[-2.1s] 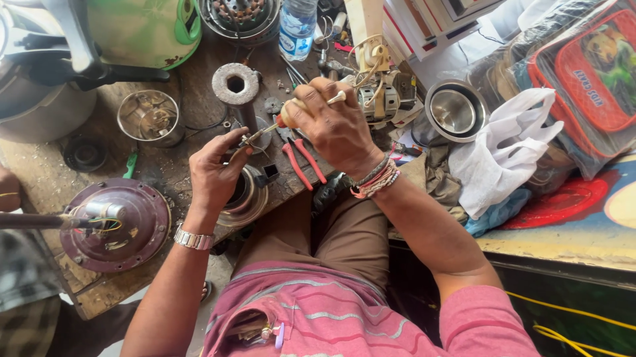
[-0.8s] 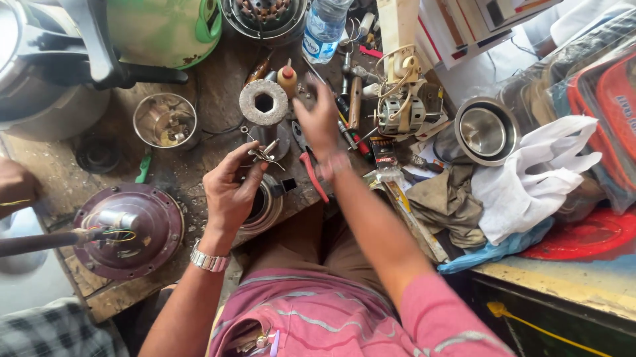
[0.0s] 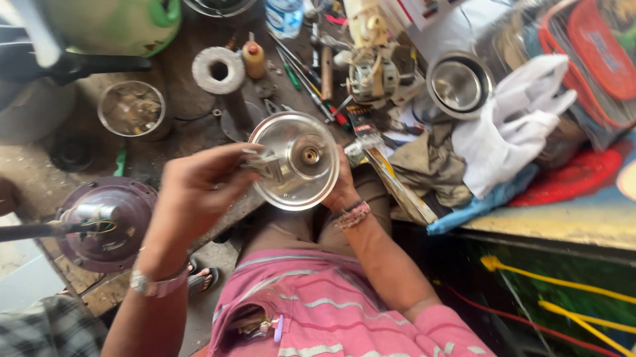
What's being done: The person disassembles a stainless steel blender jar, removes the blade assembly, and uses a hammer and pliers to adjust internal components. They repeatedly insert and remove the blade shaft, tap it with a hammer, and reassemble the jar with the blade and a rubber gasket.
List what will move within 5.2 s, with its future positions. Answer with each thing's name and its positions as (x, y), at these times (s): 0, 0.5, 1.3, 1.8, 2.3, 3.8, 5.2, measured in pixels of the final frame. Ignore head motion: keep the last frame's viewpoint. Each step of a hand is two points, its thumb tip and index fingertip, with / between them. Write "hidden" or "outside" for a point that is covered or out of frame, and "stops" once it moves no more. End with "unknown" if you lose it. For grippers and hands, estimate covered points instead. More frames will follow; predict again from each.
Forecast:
blender blade with shaft: (262, 162) (296, 162) hidden hidden hidden hidden hidden
large steel blender jar with handle: (294, 161) (276, 163) (234, 195) (223, 202) (228, 204) (231, 194) (236, 186)
left hand: (253, 177)/(255, 150) (282, 167)/(280, 163) (240, 194)/(250, 172) (230, 197)/(233, 170) (260, 199)/(251, 176) (244, 183)/(247, 161) (266, 186)/(266, 161)
right hand: (329, 133)/(301, 133) (317, 140)/(295, 139) (294, 109)/(299, 97) (283, 138)/(285, 126) (262, 88)/(258, 87) (283, 116)/(282, 108) (272, 104)/(274, 92)

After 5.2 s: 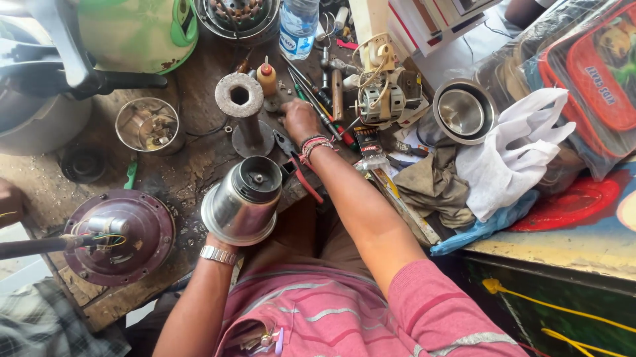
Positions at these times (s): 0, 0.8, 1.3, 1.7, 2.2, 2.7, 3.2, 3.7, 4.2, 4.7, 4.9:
left hand: (274, 203)/(275, 178) (273, 199)/(273, 172) (266, 206)/(276, 167) (288, 204)/(285, 174) (277, 198)/(274, 180) (255, 192)/(259, 179) (256, 208)/(259, 172) (273, 206)/(276, 175) (270, 210)/(270, 167) (276, 204)/(265, 176) (267, 199)/(257, 169)
right hand: (281, 121)/(283, 110) (282, 185)/(278, 175) (308, 170)/(304, 159) (338, 182)/(337, 172) (421, 69)/(424, 63) (413, 69)/(410, 69) (362, 117)/(361, 112) (285, 191)/(281, 181) (319, 153)/(319, 145) (284, 108)/(288, 101) (281, 108)/(286, 97)

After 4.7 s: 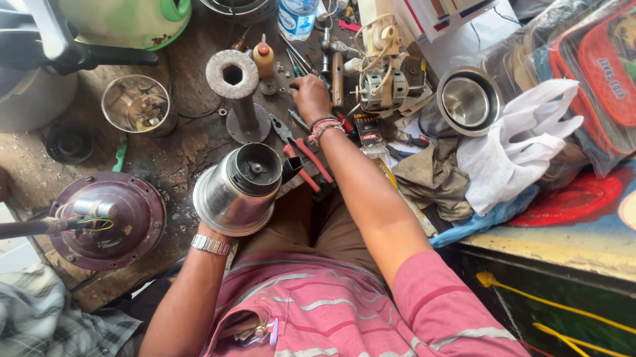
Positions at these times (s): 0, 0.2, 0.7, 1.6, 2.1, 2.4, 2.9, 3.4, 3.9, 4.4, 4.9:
large steel blender jar with handle: (238, 190) (238, 185) (247, 186) (251, 188) (239, 200) (237, 193) (250, 183) (256, 183) (252, 185) stops
small black drive coupler: (268, 86) (268, 86) (268, 86) (268, 86) (268, 86) (277, 91) (279, 157) (286, 159) (280, 163) (289, 164) (290, 163)
left hand: (276, 191)/(265, 161) (266, 185)/(257, 153) (260, 189)/(264, 152) (265, 192)/(267, 151) (275, 196)/(267, 174) (251, 197)/(253, 158) (266, 186)/(271, 149) (270, 189)/(273, 149) (277, 186)/(275, 153) (272, 184)/(278, 156) (264, 169)/(280, 158)
right hand: (287, 91)/(291, 84) (285, 91)/(290, 79) (286, 155)/(286, 147) (289, 166)/(280, 153) (274, 92)/(284, 87) (275, 95)/(283, 93) (293, 158)/(287, 148) (297, 162)/(286, 149) (289, 173)/(282, 164) (295, 176)/(287, 155) (305, 174)/(292, 160)

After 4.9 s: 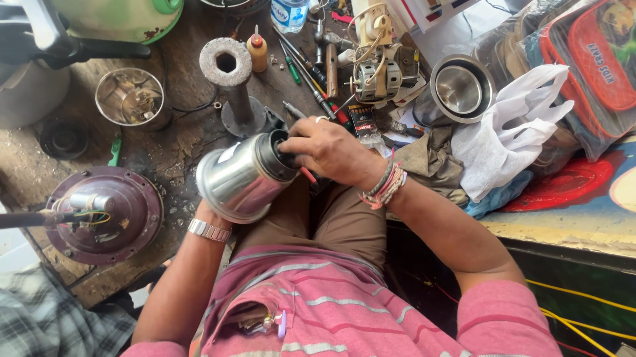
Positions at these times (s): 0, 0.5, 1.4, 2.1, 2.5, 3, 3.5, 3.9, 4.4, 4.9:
large steel blender jar with handle: (245, 178) (248, 172) (244, 172) (241, 176) (243, 182) (242, 190) (247, 192) (263, 184) (254, 174) (244, 177)
small black drive coupler: (284, 152) (286, 141) (288, 140) (292, 148) (286, 145) (296, 158) (301, 155) (299, 146) (305, 151) (311, 155)
left hand: (259, 160)/(274, 148) (252, 145)/(275, 140) (248, 152)/(269, 147) (249, 163)/(265, 152) (259, 168)/(266, 153) (264, 183)/(266, 163) (272, 192)/(274, 171) (275, 181)/(285, 159) (258, 177)/(269, 155) (253, 177)/(262, 146)
right hand: (300, 163)/(286, 148) (323, 128)/(305, 104) (292, 150)/(291, 140) (293, 153)/(288, 145) (300, 153)/(289, 143) (299, 163)/(287, 154) (302, 165)/(291, 147) (293, 173)/(311, 108) (304, 170)/(294, 142) (311, 175)/(307, 129)

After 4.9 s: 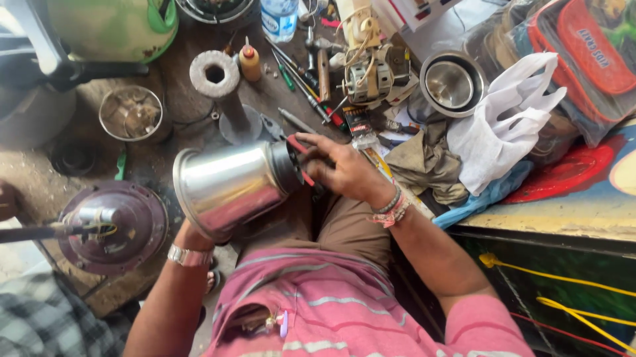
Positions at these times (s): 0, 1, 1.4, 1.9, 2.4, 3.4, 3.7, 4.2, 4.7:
blender blade with shaft: hidden (299, 161) (300, 155) (297, 157) (279, 187) (184, 58) (182, 62) (176, 75) (176, 75)
large steel blender jar with handle: (237, 188) (302, 175) (303, 164) (300, 166) (287, 190) (168, 33) (163, 36) (166, 59) (166, 59)
small steel grinder jar: (133, 114) (133, 114) (133, 114) (133, 114) (133, 114) (133, 114) (133, 114) (133, 114) (201, 171)
left hand: (245, 188)/(252, 157) (300, 234)/(282, 175) (291, 225)/(274, 185) (289, 226)/(269, 189) (269, 231)/(255, 209) (192, 67)/(176, 68) (173, 78)/(164, 68) (174, 143)/(112, 121) (225, 189)/(210, 184)
right hand: (302, 181)/(296, 137) (343, 140)/(293, 136) (335, 136)/(291, 129) (323, 147)/(290, 139) (294, 190)/(284, 181) (297, 221)/(296, 213) (295, 222)/(293, 218) (294, 221)/(292, 218) (304, 201)/(298, 199)

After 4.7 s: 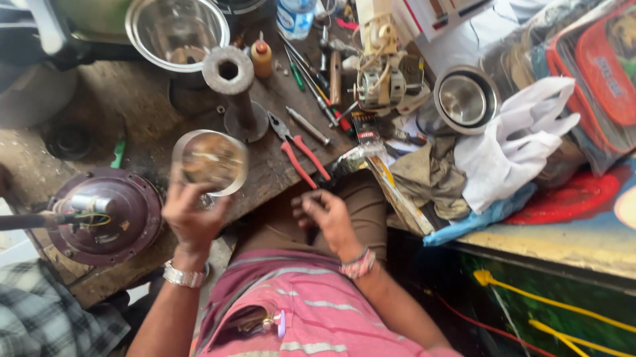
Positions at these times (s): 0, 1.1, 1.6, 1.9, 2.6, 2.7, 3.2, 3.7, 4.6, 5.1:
small steel grinder jar: (210, 164) (312, 173) (287, 166) (294, 175) (257, 169) (253, 166) (254, 160) (263, 169) (260, 171) (259, 178)
red-handled pliers: (294, 147) (294, 147) (294, 147) (294, 147) (294, 147) (303, 155) (317, 173) (341, 224) (315, 197) (361, 194)
left hand: (231, 184)/(216, 177) (303, 207)/(292, 193) (283, 197)/(274, 184) (286, 204)/(277, 190) (221, 152)/(241, 145) (216, 149)/(236, 144) (215, 148)/(238, 144) (230, 144)/(249, 146) (230, 145)/(232, 152) (229, 145)/(232, 154)
right hand: (308, 202)/(302, 199) (328, 139)/(302, 145) (348, 164)/(351, 158) (327, 212)/(336, 178) (302, 185)/(312, 153) (301, 188)/(306, 159) (350, 185)/(340, 174) (328, 178)/(314, 160) (319, 210)/(299, 196) (321, 212)/(307, 198)

